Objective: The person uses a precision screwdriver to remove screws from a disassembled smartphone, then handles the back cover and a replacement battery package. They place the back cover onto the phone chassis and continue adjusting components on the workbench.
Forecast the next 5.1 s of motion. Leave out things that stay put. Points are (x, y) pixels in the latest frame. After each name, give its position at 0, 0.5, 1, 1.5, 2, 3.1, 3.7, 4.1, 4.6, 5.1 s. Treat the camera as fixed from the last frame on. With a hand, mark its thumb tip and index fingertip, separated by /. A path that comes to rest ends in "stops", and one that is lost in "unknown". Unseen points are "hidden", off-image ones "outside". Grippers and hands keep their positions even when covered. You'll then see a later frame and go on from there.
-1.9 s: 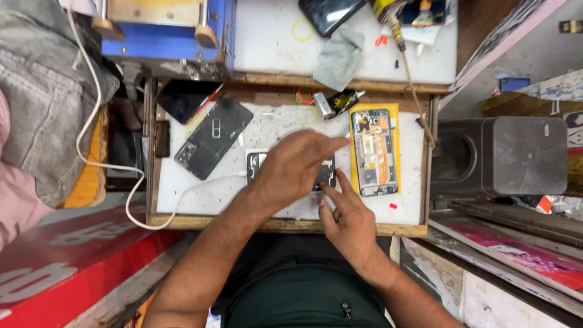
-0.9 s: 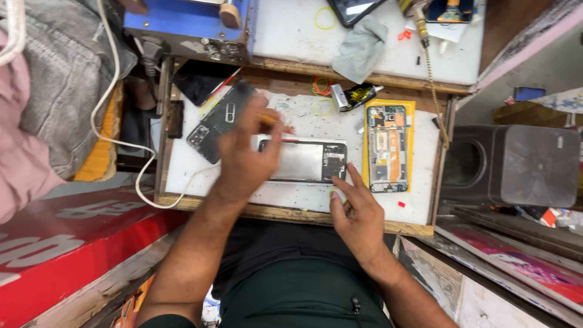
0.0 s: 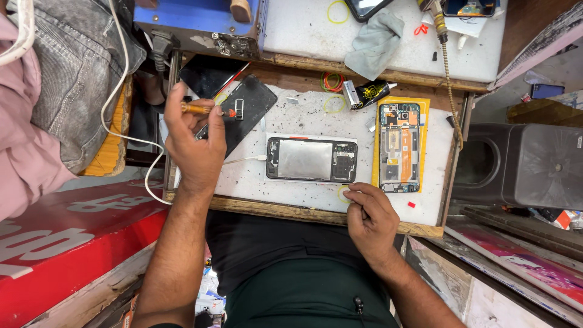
gold precision screwdriver: (208, 110) (291, 166) (306, 179) (320, 191) (312, 161) hidden hidden hidden hidden hidden
left hand: (215, 105)/(178, 80) (295, 171)/(265, 132) (312, 186)/(289, 149) (326, 195)/(315, 167) (323, 164)/(307, 141) (355, 168)/(395, 156) (354, 175)/(395, 158) (376, 190)/(413, 167) (369, 181)/(408, 165) (371, 182)/(409, 163)
right hand: (358, 201)/(349, 192) (338, 200)/(342, 184) (334, 201)/(338, 196) (332, 202)/(337, 196) (344, 194)/(356, 169) (353, 192)/(372, 165) (355, 194)/(372, 163) (356, 195)/(374, 166) (350, 195)/(355, 183) (351, 196)/(354, 189)

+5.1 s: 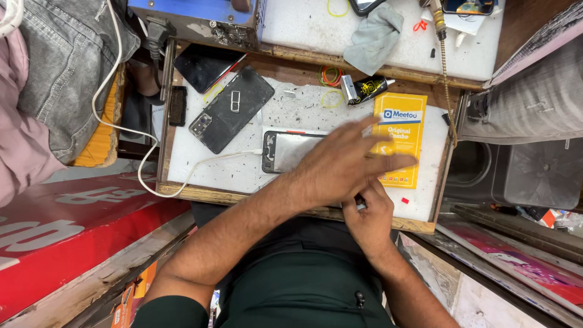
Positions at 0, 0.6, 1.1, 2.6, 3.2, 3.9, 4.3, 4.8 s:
gold precision screwdriver: hidden (335, 115) (238, 94) (180, 103) (233, 86) (202, 124) (305, 159) (343, 160)
black phone back cover: (232, 109) (232, 109) (253, 101) (196, 101) (268, 106) stops
open phone chassis with silver plate: (291, 152) (291, 152) (291, 152) (298, 179) (299, 174) (306, 171) (314, 172) (307, 172)
left hand: (366, 178)/(405, 159) (322, 137)/(337, 100) (254, 114)/(230, 88) (199, 113)/(180, 79) (240, 93)/(235, 70) (194, 125)/(194, 121) (296, 161)/(303, 154) (328, 163)/(340, 156)
right hand: (346, 191)/(349, 184) (350, 184)/(350, 170) (352, 179)/(351, 166) (322, 202)/(316, 166) (318, 198)/(315, 168) (348, 185)/(354, 155) (341, 192)/(358, 155) (328, 200)/(367, 154)

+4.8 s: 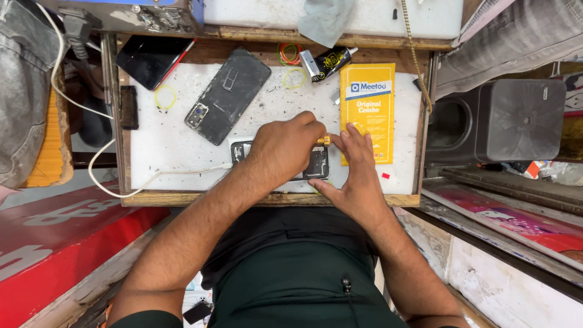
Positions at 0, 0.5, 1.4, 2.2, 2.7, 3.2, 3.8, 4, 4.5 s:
gold precision screwdriver: (322, 141) (294, 167) (318, 164) (295, 147) (290, 140) (290, 137) (286, 138) (288, 139) (280, 140)
left hand: (306, 146)/(317, 137) (284, 168)/(292, 158) (316, 170)/(319, 151) (306, 150)/(286, 116) (299, 139)/(279, 107) (298, 137)/(280, 104) (298, 131)/(269, 101) (300, 135)/(271, 106) (294, 138)/(263, 109)
right hand: (312, 183)/(344, 132) (307, 186)/(331, 138) (316, 185)/(330, 136) (342, 160)/(342, 133) (341, 162)/(334, 142) (338, 164)/(332, 145) (321, 172)/(328, 156) (325, 169)/(329, 163) (340, 163)/(339, 157)

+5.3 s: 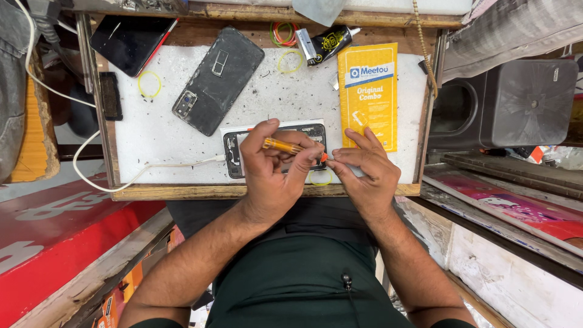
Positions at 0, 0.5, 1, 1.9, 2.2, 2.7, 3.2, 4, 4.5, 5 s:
gold precision screwdriver: (293, 149) (295, 150) (296, 156) (346, 174) (342, 168) (345, 169) (219, 128) (147, 165) (264, 195) (276, 197)
left hand: (313, 153)/(280, 125) (315, 156)/(282, 125) (319, 158)/(291, 140) (336, 189)/(375, 183) (342, 181)/(374, 179) (361, 189)/(384, 182) (234, 140)/(220, 107) (161, 163)/(105, 148) (277, 199)/(244, 174) (293, 202)/(263, 186)
right hand: (328, 162)/(337, 159) (328, 164)/(338, 159) (335, 162)/(342, 139) (318, 168)/(322, 141) (311, 168)/(316, 128) (313, 166)/(317, 128) (392, 135)/(399, 119) (434, 102)/(436, 115) (316, 180)/(319, 174) (307, 189)/(313, 183)

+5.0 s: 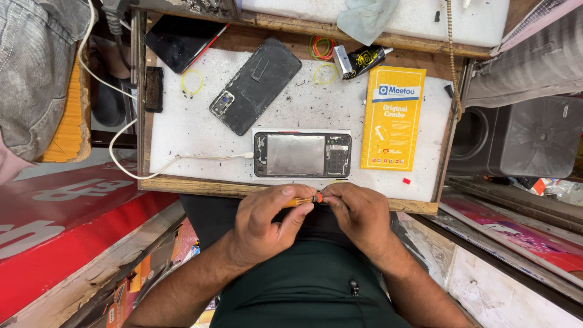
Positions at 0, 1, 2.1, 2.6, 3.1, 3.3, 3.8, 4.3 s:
gold precision screwdriver: (299, 200) (302, 203) (307, 202) (328, 158) (329, 163) (340, 158) hidden hidden
left hand: (312, 207)/(290, 188) (315, 210)/(292, 193) (327, 202)/(323, 194) (324, 167)/(314, 150) (324, 174)/(343, 161) (328, 175)/(364, 156) (339, 170)/(370, 148) (339, 180)/(374, 165)
right hand: (322, 197)/(328, 191) (324, 199)/(329, 193) (327, 194)/(332, 184) (330, 183)/(337, 165) (334, 185)/(338, 165) (333, 187)/(341, 163) (329, 184)/(339, 166) (333, 183)/(343, 160)

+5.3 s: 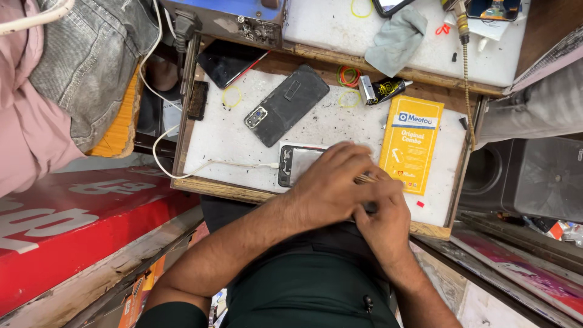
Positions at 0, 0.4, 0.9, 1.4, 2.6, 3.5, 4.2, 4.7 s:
gold precision screwdriver: (366, 179) (262, 86) (219, 118) stops
black phone back cover: (286, 105) (286, 105) (294, 100) (309, 137) (309, 168) (283, 156) (294, 163) (307, 172)
left hand: (359, 198)/(398, 188) (259, 109)/(261, 84) (282, 129)/(274, 84) (272, 150)/(276, 129) (315, 163)/(317, 155) (294, 155)/(289, 143) (308, 165)/(309, 154) (315, 176)/(315, 163)
right hand: (358, 203)/(368, 176) (362, 197)/(367, 184) (370, 194)/(370, 184) (339, 151)/(346, 123) (332, 174)/(324, 167) (318, 181)/(313, 166) (321, 192)/(318, 167) (331, 158)/(326, 172)

